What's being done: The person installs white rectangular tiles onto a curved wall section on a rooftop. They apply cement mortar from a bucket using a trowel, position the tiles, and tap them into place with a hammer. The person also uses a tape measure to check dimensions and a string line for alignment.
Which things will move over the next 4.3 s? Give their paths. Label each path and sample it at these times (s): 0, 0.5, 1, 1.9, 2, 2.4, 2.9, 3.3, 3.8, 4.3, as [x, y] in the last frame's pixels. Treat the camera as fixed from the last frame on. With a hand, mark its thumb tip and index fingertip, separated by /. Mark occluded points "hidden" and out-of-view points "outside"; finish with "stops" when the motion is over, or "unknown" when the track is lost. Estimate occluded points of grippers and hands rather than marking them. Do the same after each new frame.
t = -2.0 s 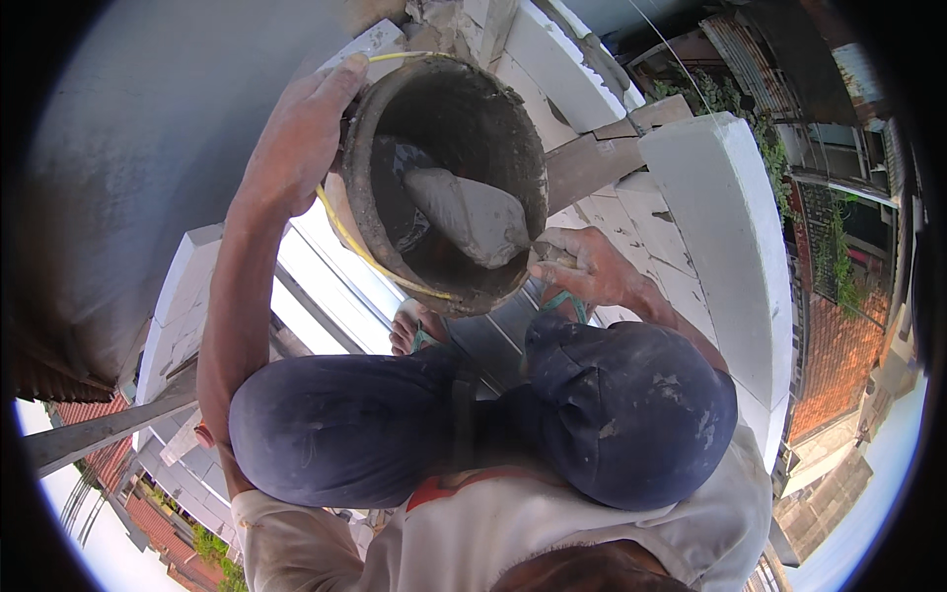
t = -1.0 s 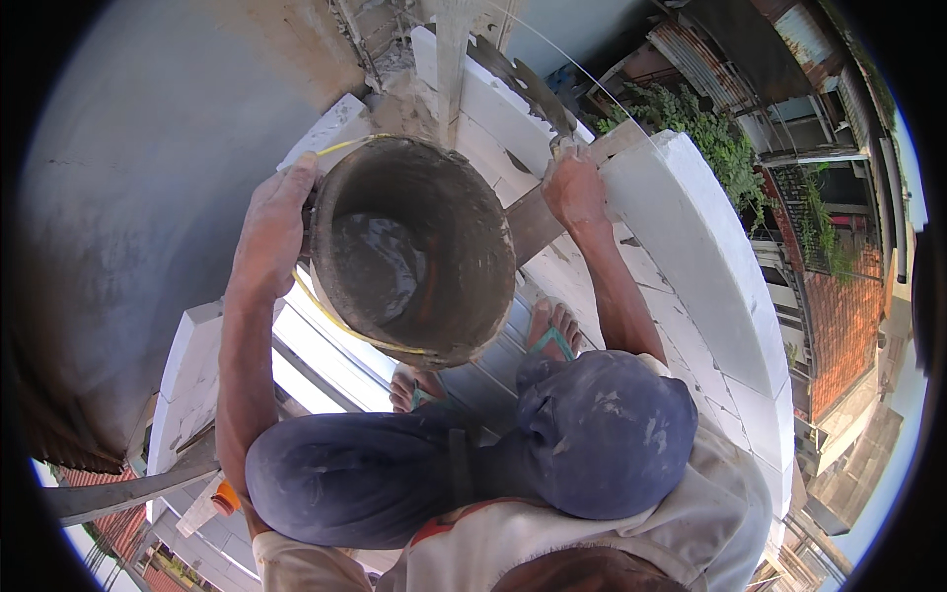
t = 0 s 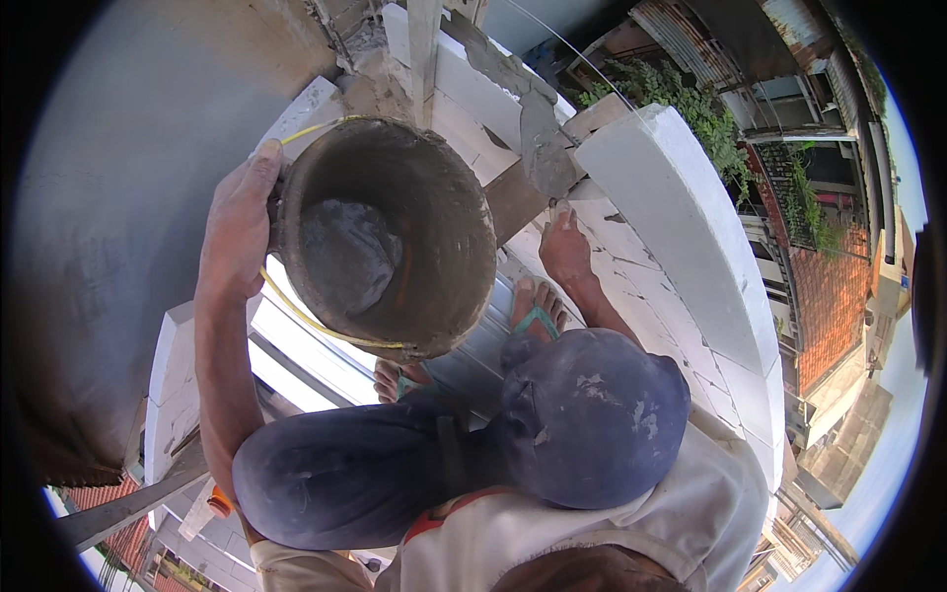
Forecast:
mortar bucket with yellow handle: [385, 237] [392, 250] [391, 242] [387, 233] [384, 235] [388, 233] [398, 235] [423, 248] [397, 232] [396, 231]
wooden-handled trowel: [552, 175] [434, 218] [435, 293] [467, 20] [460, 21] [516, 77] [447, 214] [417, 309] [468, 181] [455, 16]
left hand: [266, 144]/[296, 163] [319, 130]/[333, 156] [302, 136]/[321, 155] [261, 145]/[292, 176] [262, 146]/[291, 177] [271, 140]/[301, 171] [305, 127]/[330, 159] [339, 145]/[352, 183] [269, 144]/[296, 176] [262, 146]/[291, 176]
right hand: [546, 222]/[564, 205] [487, 250]/[480, 221] [480, 317]/[480, 300] [479, 47]/[488, 55] [479, 49]/[489, 53] [532, 104]/[537, 98] [505, 252]/[498, 227] [473, 311]/[470, 298] [514, 229]/[514, 234] [470, 45]/[473, 44]

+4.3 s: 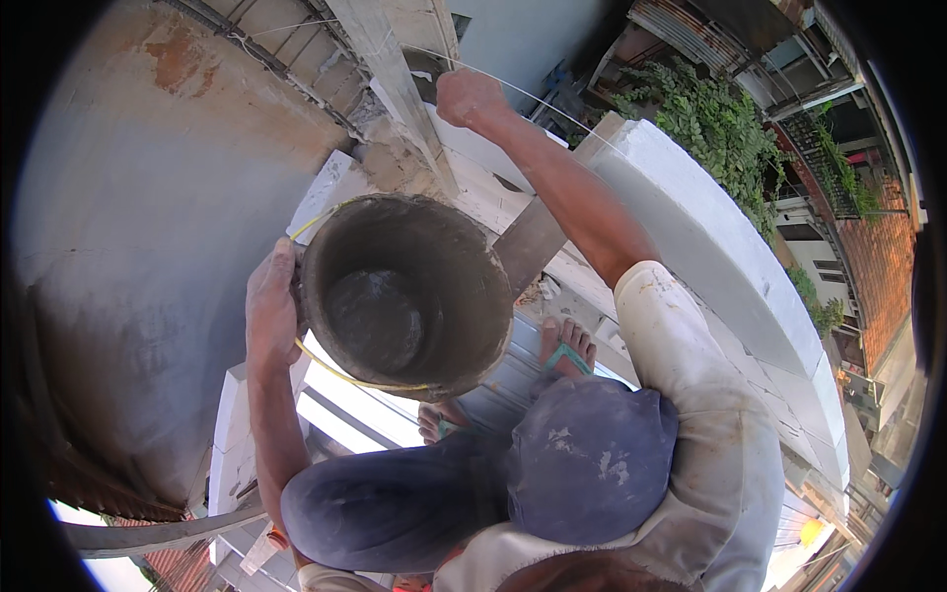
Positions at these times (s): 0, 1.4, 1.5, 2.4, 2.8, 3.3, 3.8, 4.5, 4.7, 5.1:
mortar bucket with yellow handle: [405, 296] [415, 307] [414, 305] [404, 302] [401, 302] [399, 300] [397, 306] [326, 392] [321, 384] [319, 387]
wooden-handled trowel: [429, 80] [454, 346] [451, 349] [555, 202] [578, 201] [585, 190] [469, 280] [335, 382] [324, 355] [324, 355]
left hand: [279, 241]/[309, 261] [310, 241]/[338, 258] [307, 239]/[336, 255] [285, 239]/[315, 246] [279, 243]/[309, 250] [277, 244]/[308, 251] [265, 263]/[298, 263] [254, 440]/[274, 434] [253, 452]/[276, 438] [312, 528]/[321, 524]
right hand: [450, 105]/[455, 102] [489, 363]/[494, 345] [489, 363]/[496, 346] [547, 208]/[536, 221] [583, 207]/[567, 219] [593, 208]/[577, 224] [492, 321]/[494, 308] [317, 372]/[299, 369] [413, 411]/[369, 395] [580, 269]/[505, 341]

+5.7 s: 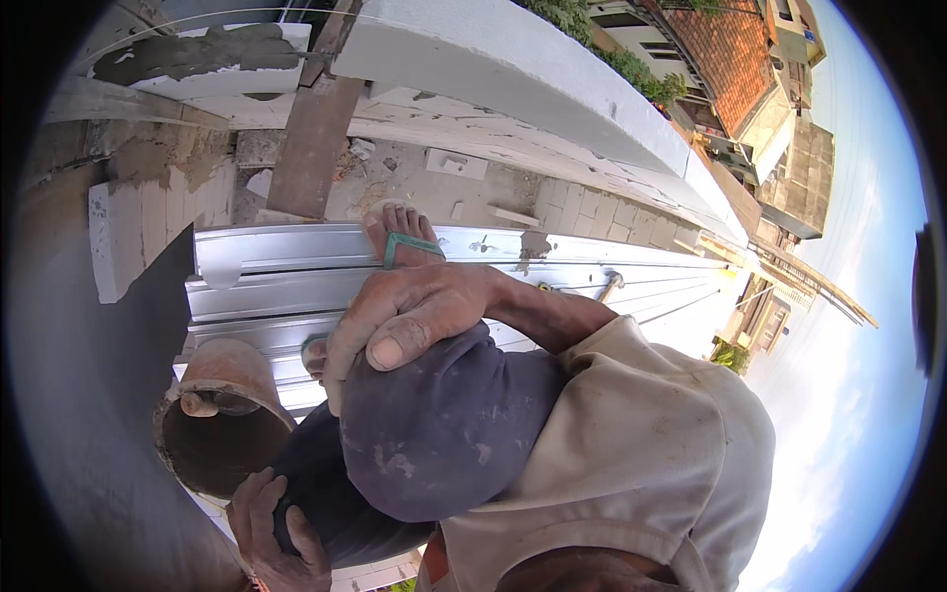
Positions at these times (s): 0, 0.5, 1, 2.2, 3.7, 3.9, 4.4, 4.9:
white rectangular block: hidden [572, 360] [572, 360] [665, 352] [565, 373] [576, 345] [534, 329] [546, 301]
left hand: [300, 509]/[274, 481] [399, 511]/[357, 486] [465, 528]/[424, 501] [601, 418]/[562, 391] [420, 429]/[504, 351] [417, 403]/[500, 326] [375, 431]/[424, 332] [354, 385]/[407, 308]
right hand: [376, 350]/[348, 385] [508, 344]/[478, 330] [555, 462]/[560, 443] [664, 420]/[678, 381] [690, 469]/[708, 341] [690, 458]/[708, 324] [626, 454]/[657, 360] [641, 479]/[681, 369]

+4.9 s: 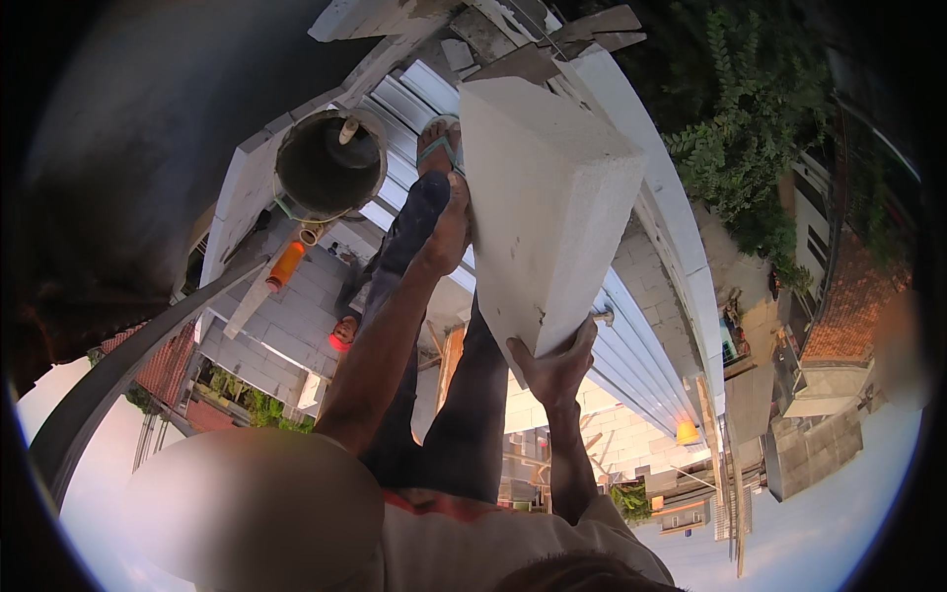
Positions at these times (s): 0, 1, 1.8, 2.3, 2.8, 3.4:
white rectangular block: [545, 215] [514, 336] [598, 66] [605, 21] outside outside
left hand: [457, 176]/[494, 177] [571, 293]/[551, 273] [366, 4]/outside unknown
right hand: [514, 342]/[576, 307] [548, 370]/[555, 328] [637, 185]/[708, 131] [630, 107]/[711, 50] [614, 55]/outside [582, 24]/outside

